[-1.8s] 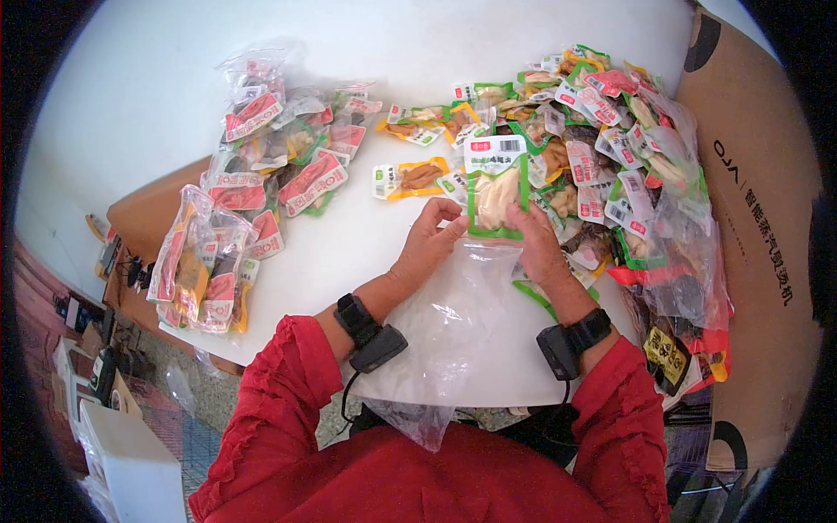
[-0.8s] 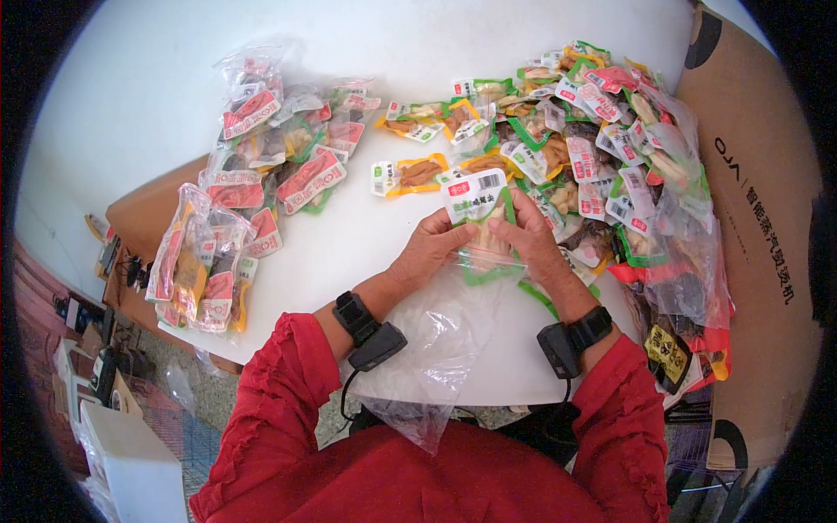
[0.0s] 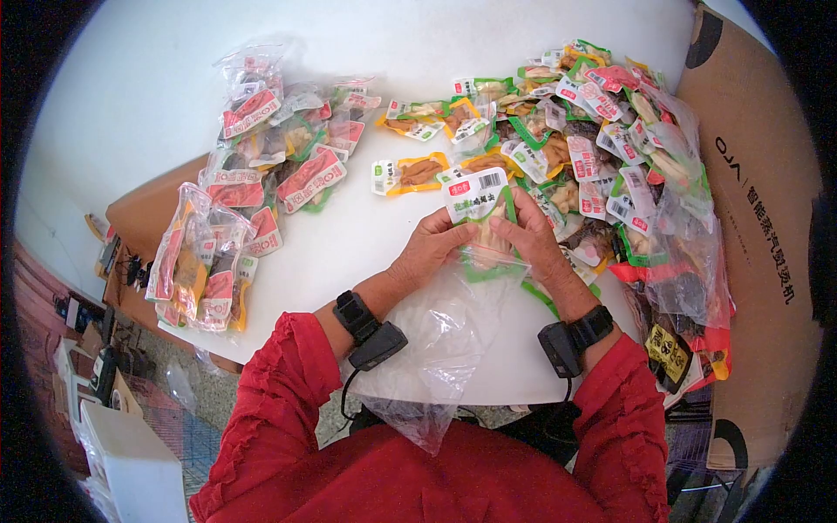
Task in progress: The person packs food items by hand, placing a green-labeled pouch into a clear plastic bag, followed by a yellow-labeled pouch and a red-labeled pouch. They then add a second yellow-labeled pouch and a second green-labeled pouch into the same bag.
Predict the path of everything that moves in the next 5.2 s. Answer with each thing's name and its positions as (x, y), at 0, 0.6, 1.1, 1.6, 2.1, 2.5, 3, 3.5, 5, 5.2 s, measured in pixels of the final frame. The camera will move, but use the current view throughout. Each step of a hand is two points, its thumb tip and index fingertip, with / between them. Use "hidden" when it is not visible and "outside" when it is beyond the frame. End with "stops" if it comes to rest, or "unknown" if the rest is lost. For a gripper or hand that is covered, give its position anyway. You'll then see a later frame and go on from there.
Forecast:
clear plastic zip bag: (438, 343) (439, 343) (439, 343) (439, 342) (440, 341) (440, 342) (440, 343) (450, 323) (451, 313) (447, 315)
green-edged pouch of pale food: (487, 224) (487, 223) (487, 223) (486, 222) (486, 223) (487, 223) (487, 223) (520, 198) (462, 271) (453, 282)
right hand: (495, 220)/(492, 201) (494, 220)/(493, 200) (492, 220)/(493, 201) (493, 219)/(492, 200) (494, 220)/(492, 201) (498, 218)/(492, 199) (498, 216)/(495, 201) (534, 187)/(552, 163) (492, 236)/(476, 225) (485, 238)/(470, 220)

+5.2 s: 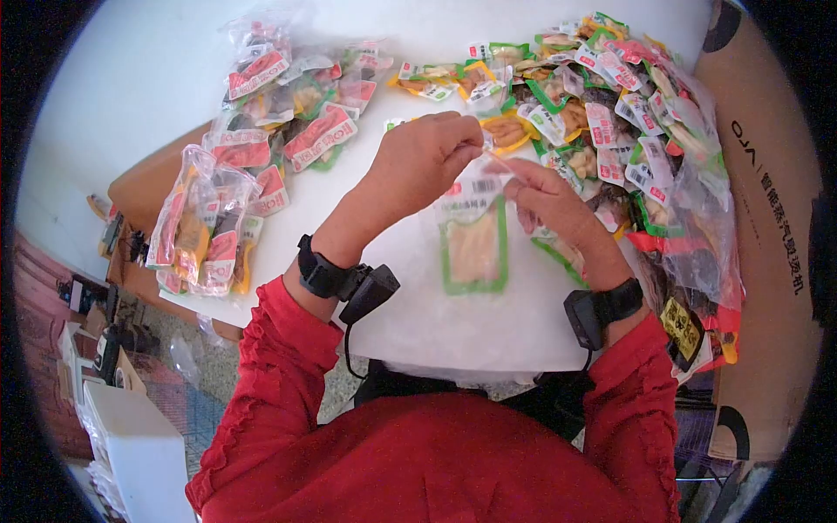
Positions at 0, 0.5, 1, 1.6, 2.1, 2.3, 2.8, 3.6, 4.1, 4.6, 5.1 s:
clear plastic zip bag: (464, 272) (501, 275) (478, 275) (479, 286) (480, 291) (476, 295) (480, 294) (478, 292) (476, 291) stops
green-edged pouch of pale food: (472, 238) (508, 211) (473, 279) (471, 283) (473, 282) (472, 283) (474, 288) (476, 289) (474, 288) stops
second green-edged food pouch: (558, 255) (558, 255) (558, 255) (558, 255) (569, 254) (557, 233) (530, 207) (523, 220) stops
yellow-edged pouch of brown food: (504, 133) (504, 133) (504, 133) (504, 133) (504, 133) (504, 133) (504, 133) (485, 146) (486, 163) (482, 151) (483, 155)
left hand: (474, 150)/(466, 144) (459, 196)/(445, 202) (460, 171)/(461, 162) (482, 203)/(478, 193) (498, 185)/(505, 190) (499, 189)/(502, 196) (505, 209)/(506, 212) (501, 212)/(503, 209) (502, 209)/(501, 214) (438, 133)/(475, 141) (480, 159)/(481, 140)
right hand: (506, 193)/(489, 175) (529, 172)/(520, 161) (509, 211)/(495, 209) (514, 192)/(506, 192) (555, 221)/(553, 198) (545, 191)/(549, 184) (551, 172)/(555, 159) (476, 166)/(481, 135) (499, 175)/(489, 145) (488, 164)/(481, 122) (506, 126)/(489, 126)

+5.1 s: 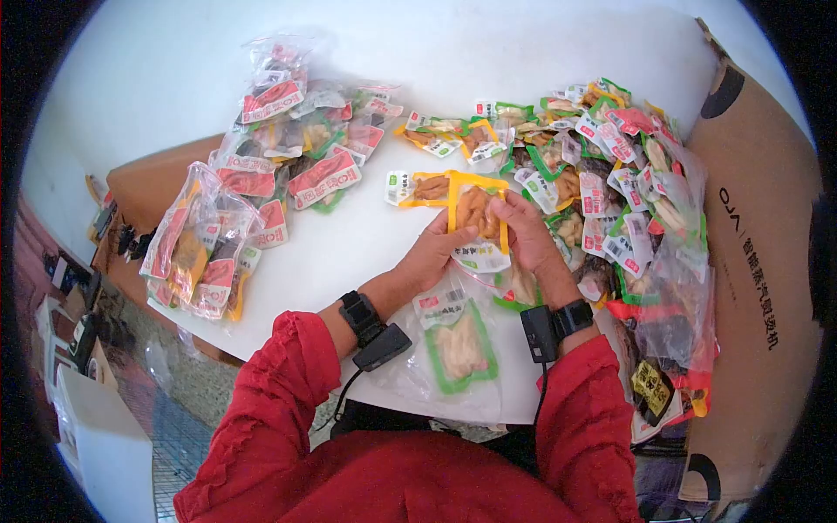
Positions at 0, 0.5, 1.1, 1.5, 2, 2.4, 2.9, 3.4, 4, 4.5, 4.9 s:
yellow-edged pouch of brown food: (479, 221) (498, 195) (473, 222) (471, 216) (489, 242) (489, 247) stops
left hand: (476, 227)/(478, 206) (486, 241)/(491, 228) (434, 197)/(454, 201) (450, 210)/(463, 214) (471, 228)/(483, 233) (475, 233)/(484, 232) stops
right hand: (503, 196)/(488, 193) (520, 189)/(517, 179) (502, 207)/(494, 198) (502, 201)/(490, 197) (503, 199)/(492, 201) stops

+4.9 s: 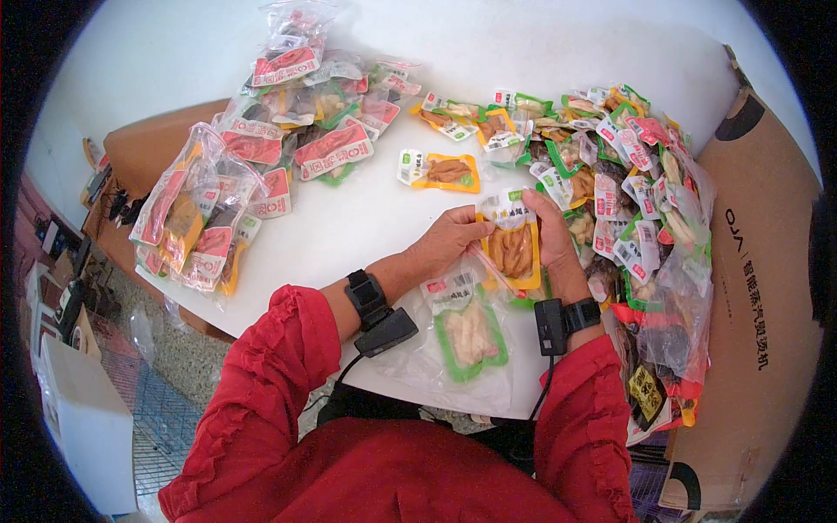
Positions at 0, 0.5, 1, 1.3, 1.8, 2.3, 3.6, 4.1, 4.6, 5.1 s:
yellow-edged pouch of brown food: (509, 238) (509, 238) (510, 238) (510, 237) (512, 235) (525, 217) stops
left hand: (492, 226)/(500, 221) (492, 225)/(501, 218) (493, 225)/(501, 218) (493, 226)/(501, 220) (498, 226)/(508, 219) (503, 242)/(511, 230) stops
right hand: (528, 192)/(511, 195) (528, 192)/(513, 195) (528, 192)/(514, 196) (527, 193)/(514, 195) (532, 190)/(519, 191) (552, 181)/(539, 177) stops

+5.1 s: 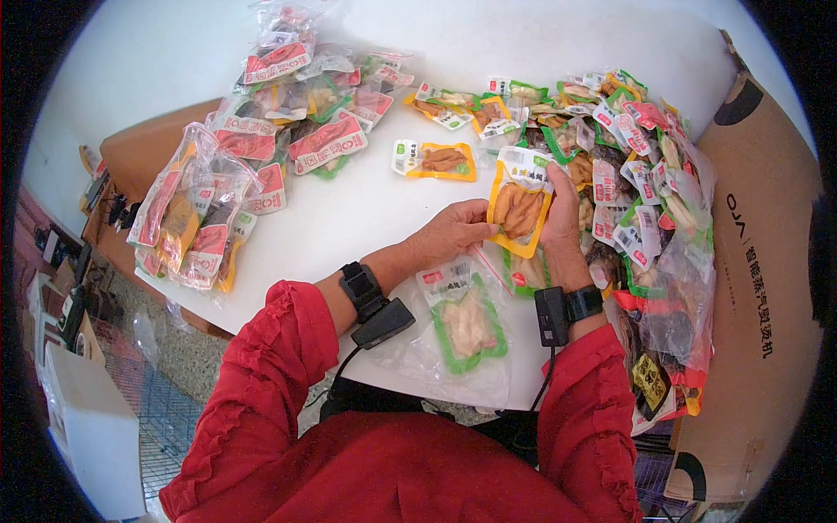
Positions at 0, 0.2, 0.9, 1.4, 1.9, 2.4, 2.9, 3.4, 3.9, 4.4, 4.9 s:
yellow-edged pouch of brown food: (521, 201) (520, 202) (520, 201) (521, 201) (519, 201) (495, 182) (504, 161) (506, 171) (503, 175) stops
left hand: (500, 230)/(507, 220) (500, 231)/(506, 220) (500, 229)/(507, 219) (500, 229)/(506, 220) (501, 228)/(506, 218) (489, 201)/(492, 193) (495, 217)/(487, 175) (484, 198)/(483, 195) (493, 207)/(491, 199) stops

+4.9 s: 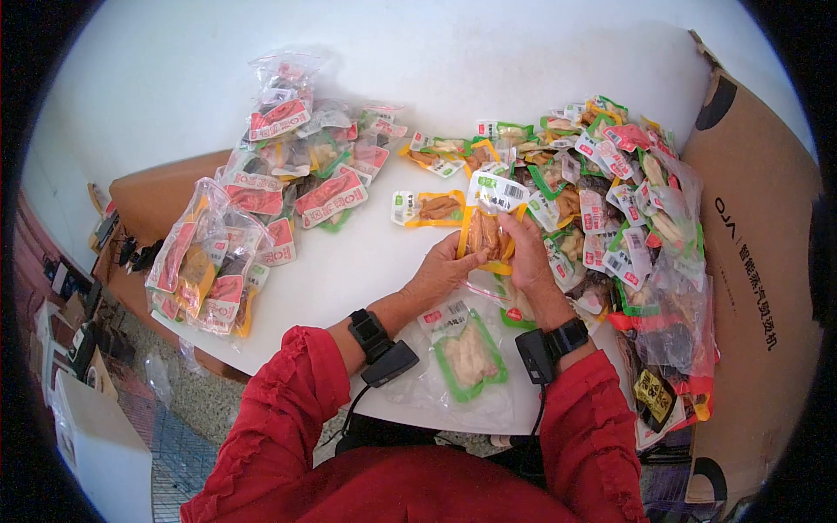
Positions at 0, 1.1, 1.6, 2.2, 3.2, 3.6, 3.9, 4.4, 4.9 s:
clear plastic zip bag: (464, 350) (464, 350) (463, 350) (465, 349) (465, 354) (464, 351) (448, 340) (450, 333) (443, 330)
green-edged pouch of pale food: (464, 350) (465, 350) (466, 350) (465, 349) (463, 350) (464, 348) (451, 343) stops
yellow-edged pouch of brown food: (493, 221) (493, 222) (493, 221) (495, 228) (493, 231) (500, 229) (508, 224) (476, 241) (448, 275)
left hand: (487, 253)/(488, 240) (486, 255)/(488, 241) (488, 254)/(490, 241) (489, 255)/(491, 241) (487, 256)/(488, 244) (473, 241)/(473, 236) (472, 236)/(466, 225) (475, 244)/(468, 245) (462, 241)/(457, 238)
right hand: (505, 214)/(495, 211) (519, 206)/(496, 210) (521, 207)/(499, 204) (520, 208)/(519, 222) (513, 212)/(519, 194) (517, 212)/(522, 197) (527, 208)/(532, 195) (499, 210)/(497, 191) (469, 231)/(466, 213)

